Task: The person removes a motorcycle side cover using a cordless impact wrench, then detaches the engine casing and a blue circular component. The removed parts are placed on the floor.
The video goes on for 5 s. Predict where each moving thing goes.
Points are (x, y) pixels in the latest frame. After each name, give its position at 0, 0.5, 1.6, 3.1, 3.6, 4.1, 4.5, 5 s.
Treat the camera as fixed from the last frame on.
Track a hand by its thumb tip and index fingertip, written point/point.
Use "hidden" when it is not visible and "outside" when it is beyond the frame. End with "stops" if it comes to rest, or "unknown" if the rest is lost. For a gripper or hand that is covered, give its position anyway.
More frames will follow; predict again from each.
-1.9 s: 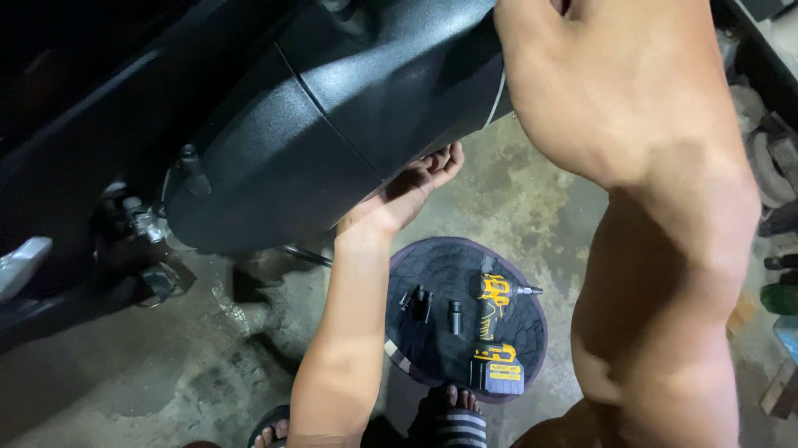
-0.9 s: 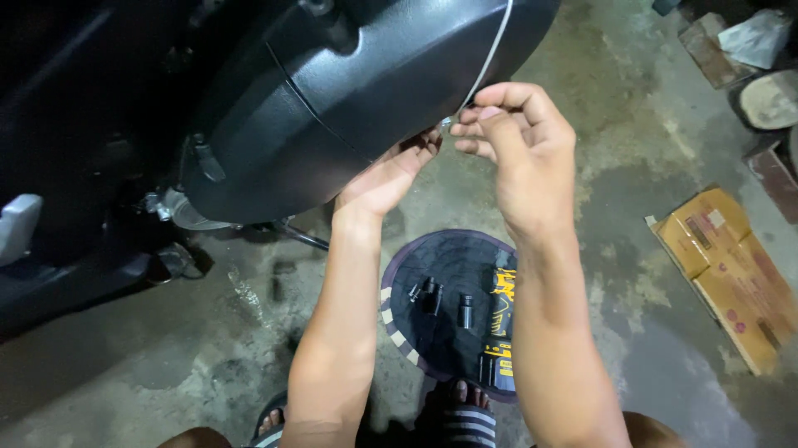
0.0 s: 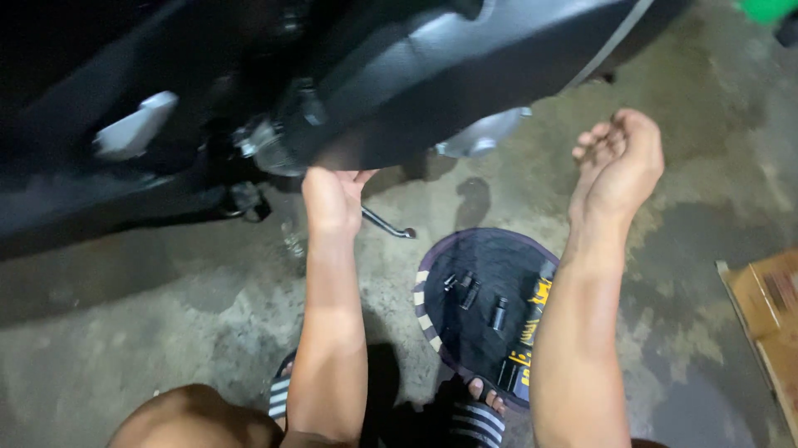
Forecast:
left hand: (326, 142)/(349, 129) (303, 151)/(325, 128) (302, 137)/(361, 101) (270, 116)/(346, 90) (264, 123)/(326, 97) (261, 108)/(333, 81) (266, 104)/(323, 75) (235, 100)/(309, 62)
right hand: (635, 115)/(616, 113) (510, 167)/(500, 171) (627, 83)/(645, 74) unknown

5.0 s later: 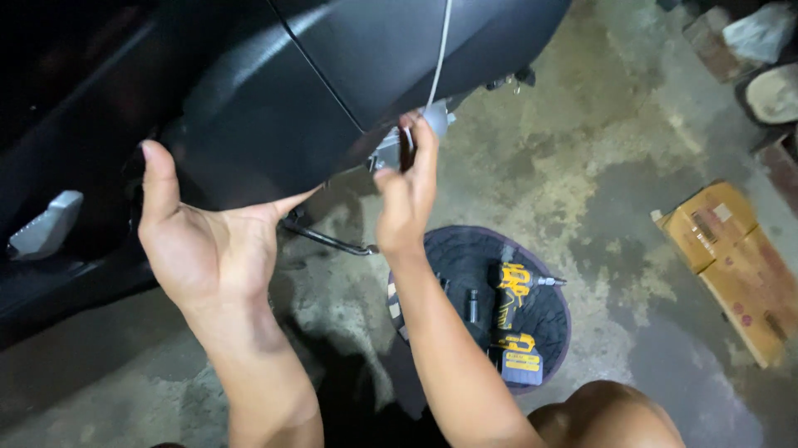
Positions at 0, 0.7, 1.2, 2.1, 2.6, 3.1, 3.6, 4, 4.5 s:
left hand: (138, 145)/(211, 93) (166, 142)/(234, 95) (188, 159)/(243, 110) (209, 179)/(263, 131) (203, 183)/(260, 136) (228, 212)/(235, 198) (271, 214)/(270, 200) (305, 233)/(308, 224) (285, 257)/(292, 263)
right hand: (386, 172)/(406, 118) (401, 152)/(415, 93) (413, 94)/(407, 83) (435, 104)/(425, 96) (443, 108)/(436, 93) (445, 137)/(433, 131) (409, 228)/(396, 227) (394, 243)/(379, 239) (387, 272)/(381, 269)

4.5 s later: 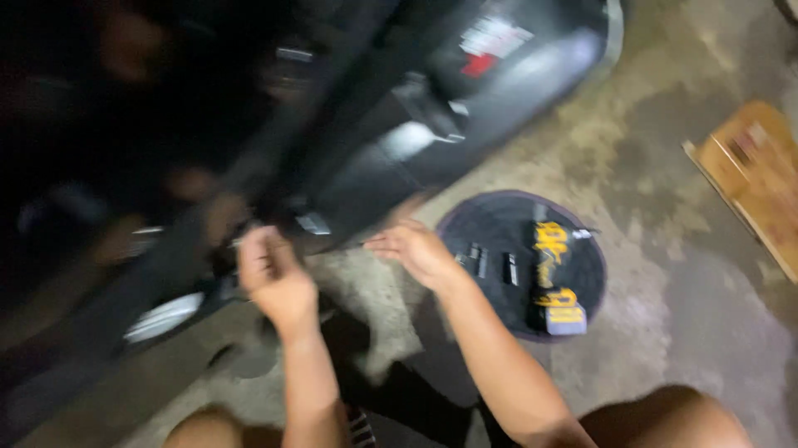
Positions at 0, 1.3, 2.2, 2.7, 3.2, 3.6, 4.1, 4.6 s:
yellow cordless impact wrench: (551, 274) (671, 300) (597, 264) (572, 256) (747, 291) (747, 291) (747, 291) hidden
left hand: (270, 234)/(280, 239) (576, 270)/(575, 240) (470, 275)/(471, 251) (483, 279)/(487, 260) (583, 336)/(563, 349) outside unknown
right hand: (391, 236)/(383, 233) (641, 311)/(612, 291) (582, 281)/(575, 266) (537, 270)/(555, 238) (689, 318)/(647, 290) outside unknown

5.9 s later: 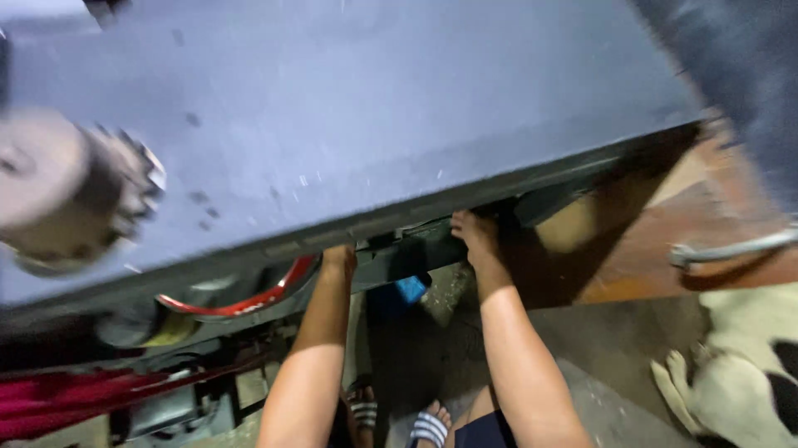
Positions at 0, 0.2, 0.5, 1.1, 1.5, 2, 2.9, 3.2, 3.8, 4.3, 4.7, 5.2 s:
round aluminum pan: hidden (385, 190) (385, 190) (378, 183) (412, 176) (470, 287) (499, 420) outside outside outside outside outside
left hand: (347, 205)/(358, 205) (340, 167)/(350, 169) (344, 151)/(353, 158) (345, 127)/(350, 132) (332, 123)/(345, 115) (359, 157)/(367, 151) (384, 394)/(378, 360) outside outside outside outside outside
right hand: (462, 208)/(455, 211) (451, 183)/(451, 183) (447, 170)/(440, 167) (438, 151)/(434, 151) (476, 179)/(475, 171) (543, 306)/(525, 296) outside outside outside outside (23, 219)/(26, 172) outside

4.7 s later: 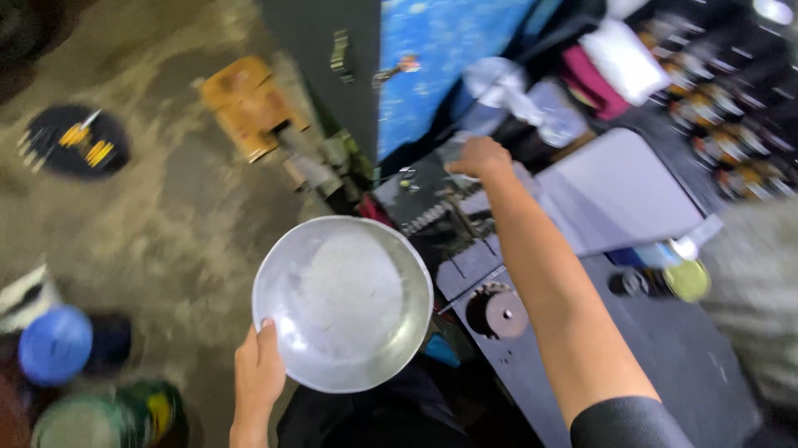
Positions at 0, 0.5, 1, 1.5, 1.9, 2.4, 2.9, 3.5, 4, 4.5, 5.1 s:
round aluminum pan: (343, 304) (327, 306) (291, 345) (237, 386) (202, 376) (227, 366) (246, 390) (237, 391) (226, 372) (212, 320) (265, 353)
gray cleaning rag: (459, 154) (471, 175) (237, 400) (170, 360) outside outside (189, 317) (179, 337) (251, 298) (156, 386) (149, 342)
left hand: (267, 320)/(274, 316) (264, 361)/(243, 322) (234, 405)/(216, 371) outside/(156, 424) (148, 446)/(119, 418) (170, 396)/(144, 380) (210, 400)/(242, 395) (179, 392)/(210, 408) (162, 389)/(205, 402) (143, 327)/(196, 322) (181, 349)/(216, 331)
right hand: (451, 168)/(474, 153) (481, 181)/(482, 166) (287, 391)/(257, 376) (245, 324)/(216, 316) (269, 415)/(255, 401) (250, 430)/(216, 401) (249, 294)/(244, 271) (232, 324)/(220, 302) (290, 273)/(281, 263) (226, 384)/(213, 347) (192, 345)/(176, 332)

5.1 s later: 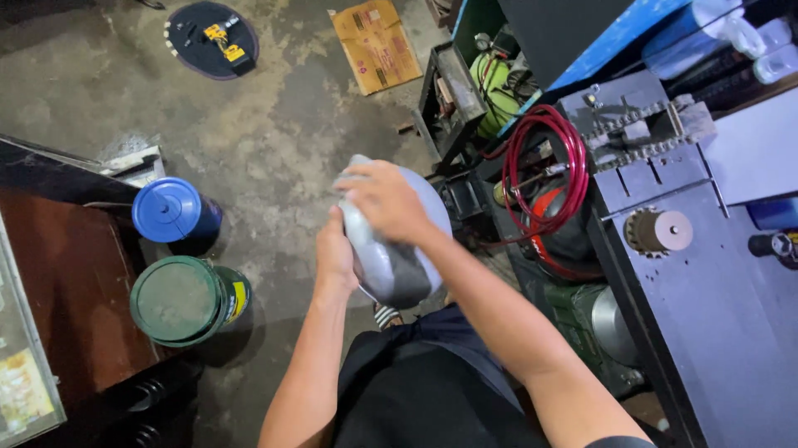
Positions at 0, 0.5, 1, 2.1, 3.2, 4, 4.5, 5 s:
round aluminum pan: (397, 236) (395, 226) (401, 197) (420, 194) (297, 115) (200, 80) (184, 95) (129, 55)
gray cleaning rag: (358, 171) (462, 192) (468, 201) (610, 110) hidden hidden hidden hidden
left hand: (332, 209)/(358, 205) (323, 201)/(354, 196) (343, 216)/(360, 193) (391, 202)/(398, 208) (224, 133)/(229, 146) (158, 105)/(166, 118) (125, 90)/(121, 99) (74, 37)/(68, 39)
right hand: (358, 201)/(346, 187) (459, 208)/(460, 181) (437, 227)/(458, 198) (611, 101)/(607, 94) (342, 111)/(339, 107) (253, 72)/(251, 77) (239, 108)/(246, 108) (190, 83)/(191, 83)

